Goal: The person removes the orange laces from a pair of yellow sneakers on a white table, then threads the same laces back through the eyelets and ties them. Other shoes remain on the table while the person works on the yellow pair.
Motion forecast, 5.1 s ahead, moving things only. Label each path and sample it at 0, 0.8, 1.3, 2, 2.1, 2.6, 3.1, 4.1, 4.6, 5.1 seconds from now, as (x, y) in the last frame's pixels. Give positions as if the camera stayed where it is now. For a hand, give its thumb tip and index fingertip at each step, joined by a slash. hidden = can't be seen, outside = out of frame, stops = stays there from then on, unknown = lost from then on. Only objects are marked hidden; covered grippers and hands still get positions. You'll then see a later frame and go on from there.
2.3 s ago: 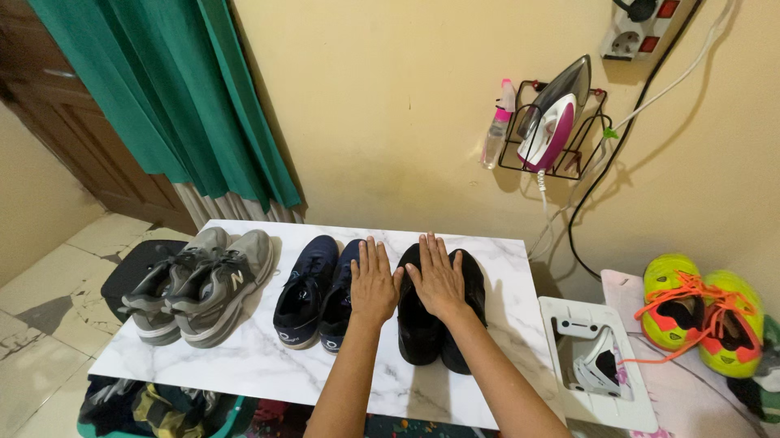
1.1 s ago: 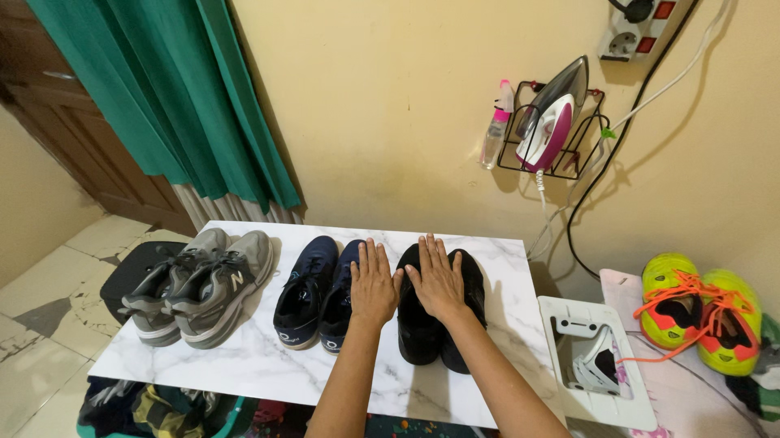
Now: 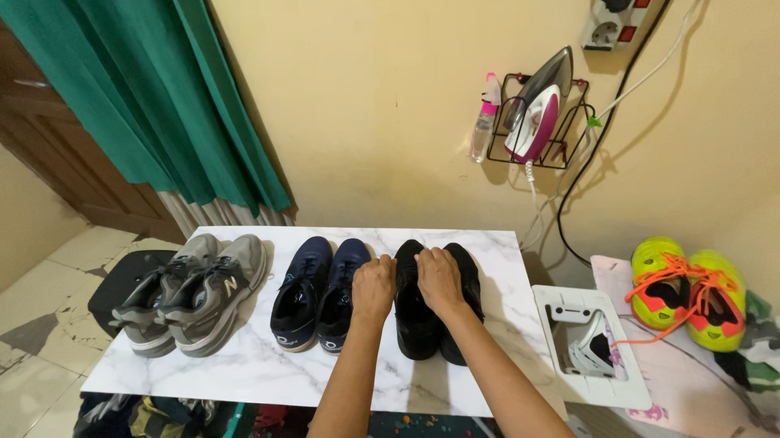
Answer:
neon yellow sneaker: (659, 282) (659, 282) (659, 282) (628, 286) (632, 290) (636, 284) (603, 313) (587, 319) stops
neon yellow sneaker: (715, 299) (715, 299) (715, 299) (690, 299) (696, 303) (705, 292) (674, 320) (657, 334) (642, 335) (628, 333)
orange shoelace: (714, 285) (714, 285) (714, 285) (714, 285) (714, 285) (736, 281) (697, 309) (661, 315) (639, 311) (623, 312)
left hand: (394, 260)/(386, 269) (467, 273)/(446, 240) (539, 300)/(516, 264) (589, 341)/(571, 304) (593, 343)/(576, 307) (580, 336)/(560, 304) (550, 343)/(541, 314) (627, 343)/(625, 330) (625, 322)/(616, 318) (615, 324)/(614, 320)
right hand: (417, 256)/(423, 262) (462, 268)/(474, 240) (548, 296)/(560, 271) (616, 317)/(602, 310) (618, 318)/(611, 312) (633, 327)/(627, 307) (609, 366)/(601, 341) (627, 328)/(620, 317) (630, 327)/(616, 316) (609, 312)/(607, 315)

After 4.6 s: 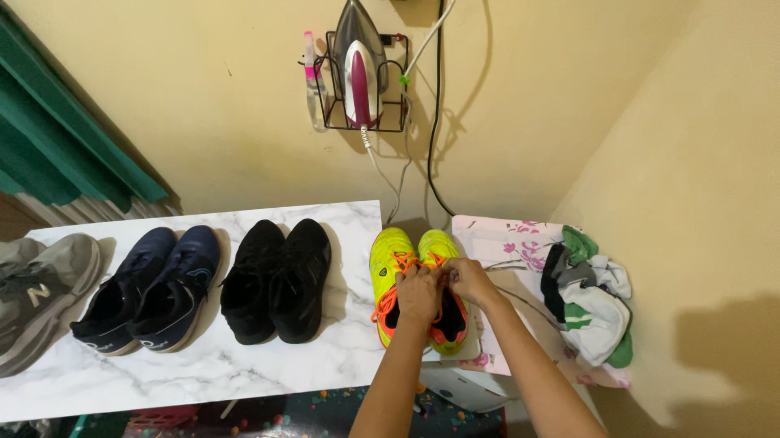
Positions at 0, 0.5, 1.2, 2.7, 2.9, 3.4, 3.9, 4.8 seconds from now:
left hand: (442, 278)/(436, 276) (435, 282)/(435, 277) (406, 270)/(382, 245) (433, 280)/(443, 272) (434, 280)/(439, 274) (431, 281)/(434, 269) (441, 287)/(436, 279) (435, 290)/(435, 273)
right hand: (457, 282)/(447, 273) (449, 269)/(450, 272) (469, 258)/(475, 234) (451, 273)/(445, 269) (446, 279)/(447, 274) (449, 274)/(445, 269) (447, 282)/(446, 276) (448, 273)/(446, 271)

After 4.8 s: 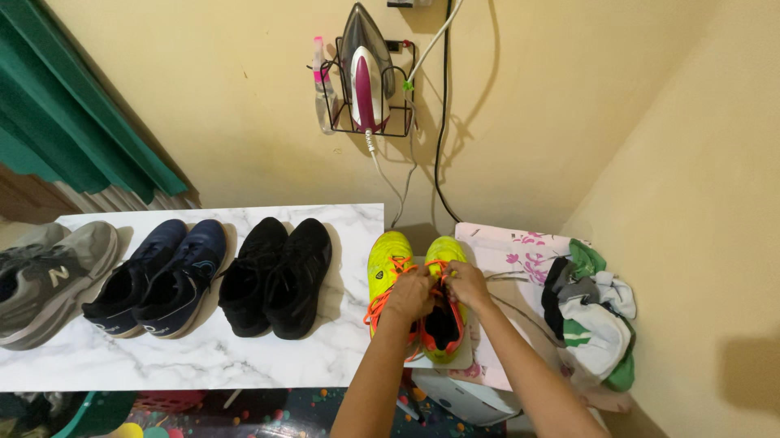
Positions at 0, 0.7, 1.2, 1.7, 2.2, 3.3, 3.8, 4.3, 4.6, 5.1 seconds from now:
left hand: (432, 298)/(433, 281) (428, 290)/(425, 285) (432, 304)/(425, 300) (435, 308)/(429, 305) (451, 304)/(436, 304) (428, 280)/(427, 277) (392, 263)/(388, 240) (420, 275)/(415, 277) (410, 275)/(385, 239) (436, 310)/(434, 284)
right hand: (447, 282)/(446, 279) (443, 291)/(438, 280) (442, 286)/(436, 277) (431, 271)/(440, 274) (420, 260)/(430, 264) (443, 306)/(455, 290) (444, 309)/(455, 286) (449, 297)/(455, 286) (447, 282)/(449, 263) (456, 268)/(458, 274)

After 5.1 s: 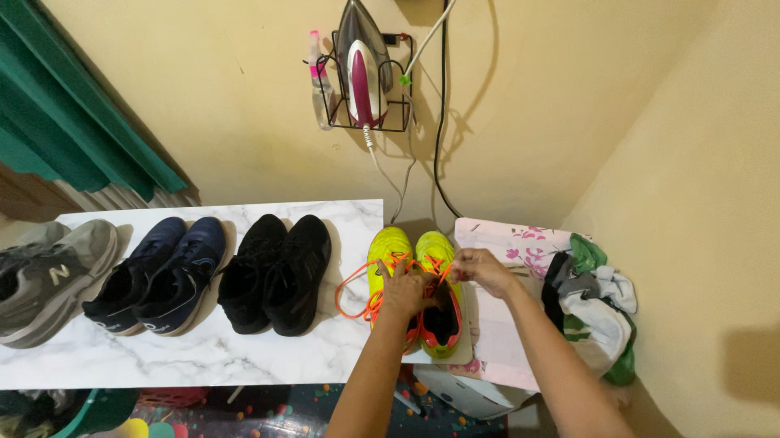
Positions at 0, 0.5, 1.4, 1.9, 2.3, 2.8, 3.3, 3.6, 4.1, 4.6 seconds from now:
neon yellow sneaker: (391, 287) (391, 287) (391, 293) (376, 293) (367, 295) stops
neon yellow sneaker: (439, 294) (443, 292) (445, 290) (426, 290) (423, 294) (422, 287) (423, 296) stops
orange shoelace: (438, 271) (442, 270) (429, 274) (412, 267) (417, 269) (423, 272) (430, 273) (442, 257) (420, 269) (432, 274)
left hand: (436, 306)/(434, 280) (429, 308)/(419, 270) (408, 298)/(403, 269) (365, 287)/(369, 273) (414, 295)/(406, 284) (432, 285)/(431, 277) (412, 300)/(409, 293) (407, 299)/(406, 297) stops
right hand: (455, 264)/(457, 269) (446, 275)/(450, 274) (447, 295)/(435, 271) (433, 281)/(418, 266) (430, 282)/(421, 275) (430, 276)/(430, 278) (434, 263)/(433, 263) (463, 219)/(462, 216) (428, 284)/(427, 283) (453, 243)/(439, 232)

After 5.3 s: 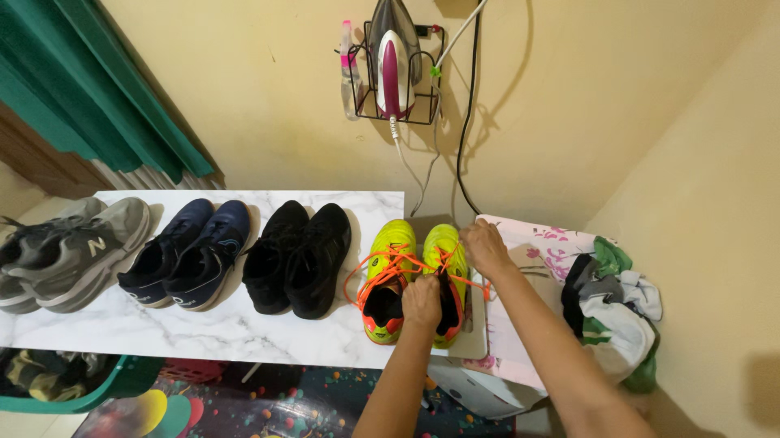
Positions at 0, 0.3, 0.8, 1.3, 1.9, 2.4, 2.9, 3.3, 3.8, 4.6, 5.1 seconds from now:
neon yellow sneaker: (445, 283) (445, 285) (442, 286) (444, 286) (441, 287) (441, 286) (439, 288) (442, 289) (442, 290) (447, 287) (439, 238)
orange shoelace: (451, 268) (443, 267) (440, 265) (460, 274) (506, 281) (508, 278) (444, 262) (439, 260) (443, 263) (447, 259) (434, 219)
left hand: (429, 286)/(429, 286) (436, 292)/(423, 283) (423, 287)/(422, 281) (428, 274)/(425, 259) (418, 280)/(415, 269) (422, 278)/(416, 263) (424, 278)/(421, 267) (424, 279)/(421, 265) (432, 287)/(429, 279) (439, 259)/(438, 256) (445, 237)/(440, 234)
right hand: (465, 244)/(465, 243) (451, 281)/(448, 270) (449, 276)/(441, 271) (458, 262)/(457, 256) (443, 274)/(435, 267) (445, 269)/(439, 263) (457, 256)/(462, 251) (438, 268)/(437, 266) (444, 274)/(453, 276) (454, 271)/(460, 265) (457, 247)/(465, 240)

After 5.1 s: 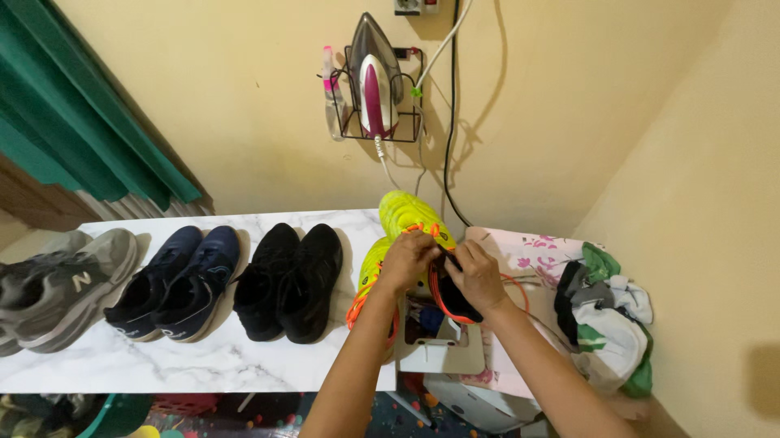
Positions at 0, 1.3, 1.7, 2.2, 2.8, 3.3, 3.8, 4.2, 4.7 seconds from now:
neon yellow sneaker: (430, 253) (396, 236) (389, 237) (395, 233) (419, 247) (420, 253) (457, 252) (435, 248) (425, 251)
orange shoelace: (425, 234) (382, 237) (380, 229) (373, 228) (398, 242) (380, 253) (414, 259) (400, 253) (409, 240)
left hand: (437, 252)/(432, 248) (373, 253)/(351, 235) (389, 258)/(392, 248) (389, 252)/(380, 244) (368, 255)/(371, 250) (426, 261)/(422, 254) (375, 253)/(374, 248) (432, 268)/(413, 251) (414, 257)/(409, 244)
right hand: (448, 260)/(456, 253) (423, 254)/(428, 249) (422, 254)/(420, 250) (411, 246)/(418, 241) (431, 258)/(437, 249) (433, 260)/(441, 255) (466, 255)/(479, 254) (444, 257)/(457, 257) (422, 258)/(430, 235)

